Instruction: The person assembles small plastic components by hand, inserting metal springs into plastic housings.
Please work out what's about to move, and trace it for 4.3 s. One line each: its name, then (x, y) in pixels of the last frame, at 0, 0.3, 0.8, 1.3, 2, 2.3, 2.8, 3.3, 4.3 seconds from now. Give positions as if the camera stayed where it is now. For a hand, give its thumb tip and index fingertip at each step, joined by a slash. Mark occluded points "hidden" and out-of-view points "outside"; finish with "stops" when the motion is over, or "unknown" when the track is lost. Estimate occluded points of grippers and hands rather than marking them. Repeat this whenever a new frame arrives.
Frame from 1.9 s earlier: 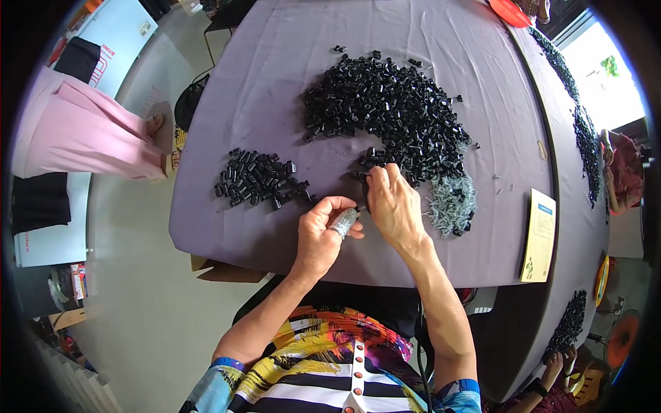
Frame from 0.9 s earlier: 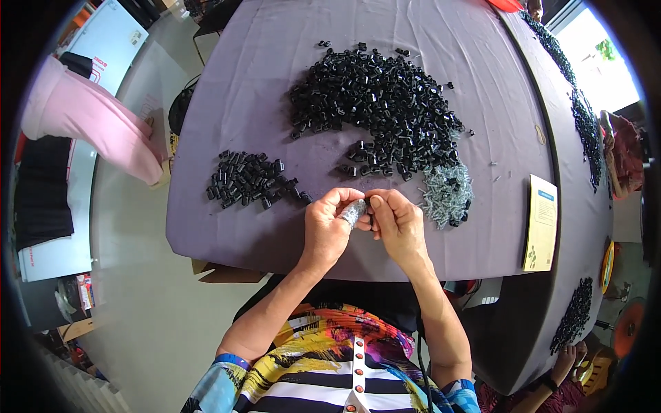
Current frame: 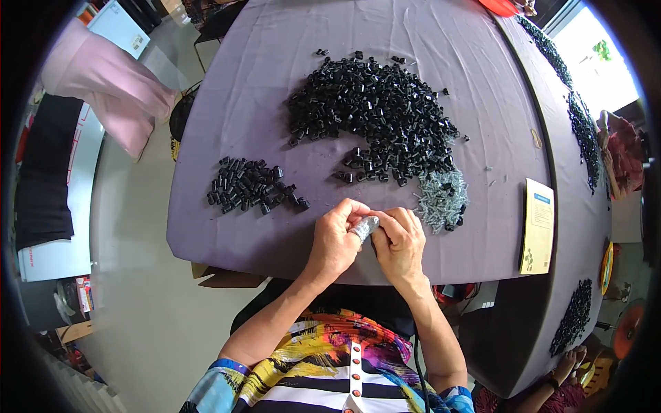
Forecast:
left hand: (364, 220)/(367, 217) (364, 220)/(368, 222) (361, 221)/(368, 223) (357, 222)/(359, 215) (345, 161)/(350, 154) (362, 150)/(365, 149) (358, 164)/(361, 160) (360, 207)/(369, 197) (360, 211)/(368, 206)
right hand: (375, 229)/(375, 215) (375, 226)/(375, 216) (374, 226)/(373, 217) (407, 221)/(404, 213) (419, 196)/(422, 195) (414, 205)/(416, 201) (383, 220)/(381, 213) (380, 216)/(380, 211) (373, 213)/(375, 205)

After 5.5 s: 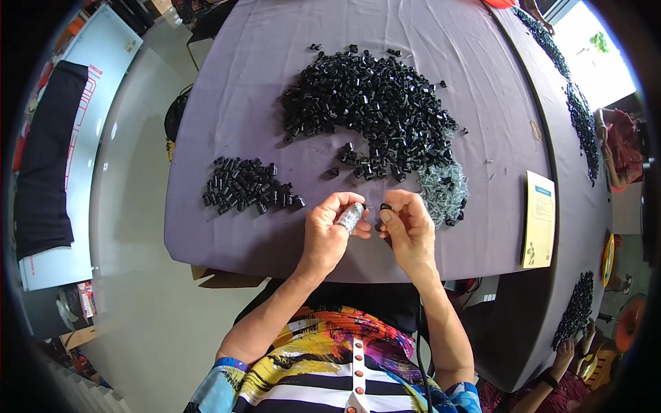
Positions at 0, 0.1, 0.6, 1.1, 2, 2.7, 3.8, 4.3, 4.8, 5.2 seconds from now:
small black plastic housing: (385, 206) (382, 209) (372, 212) hidden hidden hidden hidden hidden hidden hidden
left hand: (357, 209)/(364, 200) (357, 210)/(366, 203) (360, 213)/(371, 204) (371, 219)/(378, 210) (366, 218)/(374, 218) (372, 224)/(384, 219) (307, 174)/(306, 172) (310, 139)/(307, 132) (332, 133)/(335, 128) (338, 130)/(334, 127)
right hand: (384, 212)/(382, 198) (383, 213)/(382, 203) (377, 214)/(372, 205) (384, 224)/(381, 204) (379, 221)/(379, 210) (388, 229)/(390, 222) (437, 190)/(438, 185) (395, 219)/(391, 211) stops

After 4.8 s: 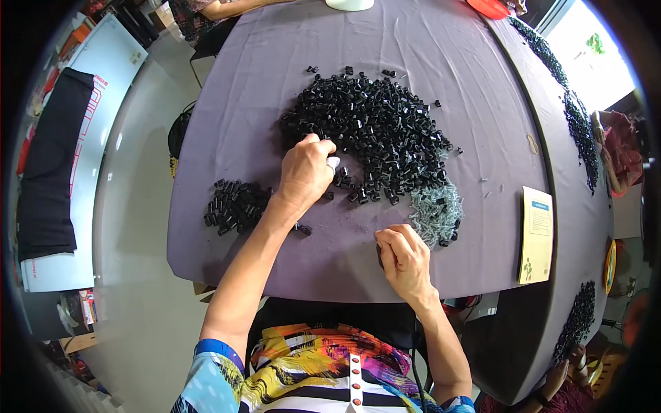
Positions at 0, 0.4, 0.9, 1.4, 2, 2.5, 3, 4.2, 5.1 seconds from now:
small black plastic housing: hidden hidden (381, 224) (374, 232) (371, 231) (370, 235) (357, 224) (360, 225) hidden
small black plastic housing: hidden hidden hidden hidden hidden hidden (363, 200) (370, 227) hidden
left hand: (329, 156)/(332, 151) (335, 153)/(332, 150) (376, 231)/(382, 224) (368, 235)/(376, 227) (362, 230)/(369, 225) (362, 235)/(370, 229) (347, 226)/(351, 217) (353, 228)/(357, 218) (366, 239)/(370, 237)
right hand: (385, 242)/(382, 235) (387, 243)/(383, 234) (383, 231)/(383, 227) (380, 236)/(379, 233) (378, 237)/(379, 235) (379, 241)/(382, 236) (375, 211)/(370, 200) (371, 230)/(370, 221) (377, 248)/(372, 228)

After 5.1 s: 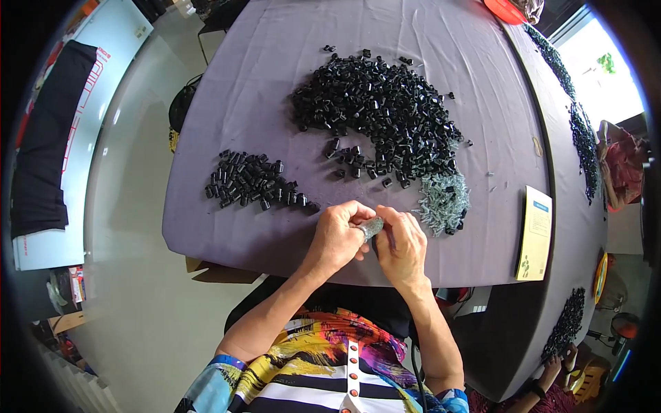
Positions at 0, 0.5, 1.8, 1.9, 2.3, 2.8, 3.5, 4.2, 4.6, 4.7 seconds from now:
left hand: (372, 221)/(376, 219) (370, 222)/(376, 224) (365, 220)/(368, 222) (366, 219)/(368, 222) (365, 220)/(368, 224) (367, 228)/(375, 222) (312, 181)/(317, 173) (350, 142)/(350, 138) (338, 135)/(341, 129) (354, 144)/(352, 136)
right hand: (383, 231)/(380, 210) (379, 228)/(379, 219) (373, 229)/(374, 216) (373, 227)/(374, 216) (372, 228)/(372, 219) (386, 236)/(386, 226) (419, 216)/(420, 212) (419, 211)/(421, 204) (408, 219)/(407, 212) (395, 223)/(394, 217)

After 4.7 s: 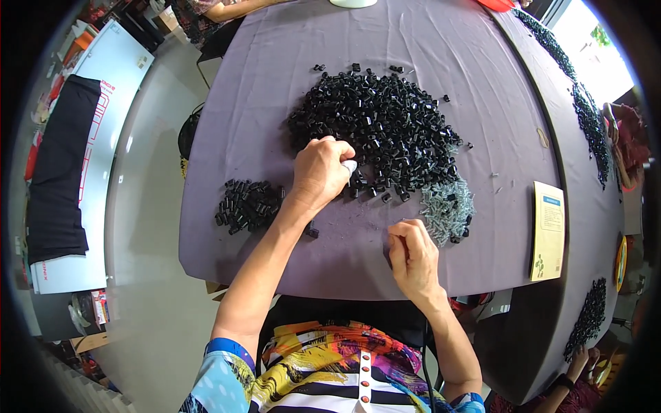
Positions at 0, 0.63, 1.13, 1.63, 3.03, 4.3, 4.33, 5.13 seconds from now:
left hand: (352, 162)/(350, 154) (352, 159)/(356, 151) (340, 149)/(341, 146) (349, 158)/(353, 153) (374, 226)/(380, 221) (370, 233)/(374, 225) (367, 231)/(371, 224) (363, 222)/(364, 213)

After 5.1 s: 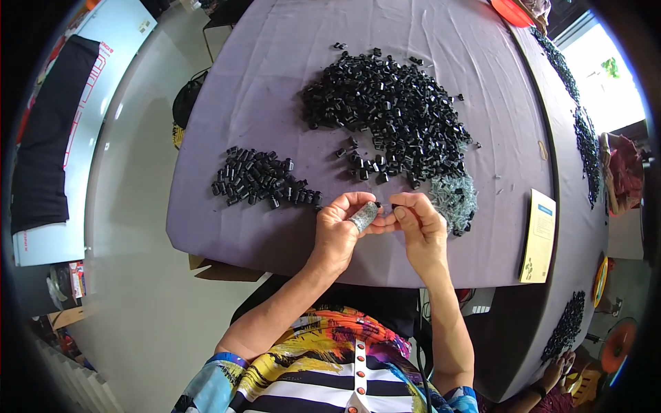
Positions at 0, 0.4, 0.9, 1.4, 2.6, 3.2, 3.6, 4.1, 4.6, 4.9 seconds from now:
left hand: (371, 206)/(373, 196) (373, 212)/(377, 202) (377, 216)/(385, 209) (371, 223)/(375, 217) (360, 226)/(373, 224) (346, 216)/(348, 211) (332, 182)/(333, 178) (357, 153)/(355, 152) (357, 162)/(360, 156) (355, 160)/(363, 157)
right hand: (401, 205)/(395, 198) (392, 211)/(388, 204) (390, 215)/(389, 206) (384, 230)/(383, 213) (377, 230)/(377, 220) (421, 215)/(420, 206) (418, 213)/(420, 209) (400, 224)/(402, 220) stops

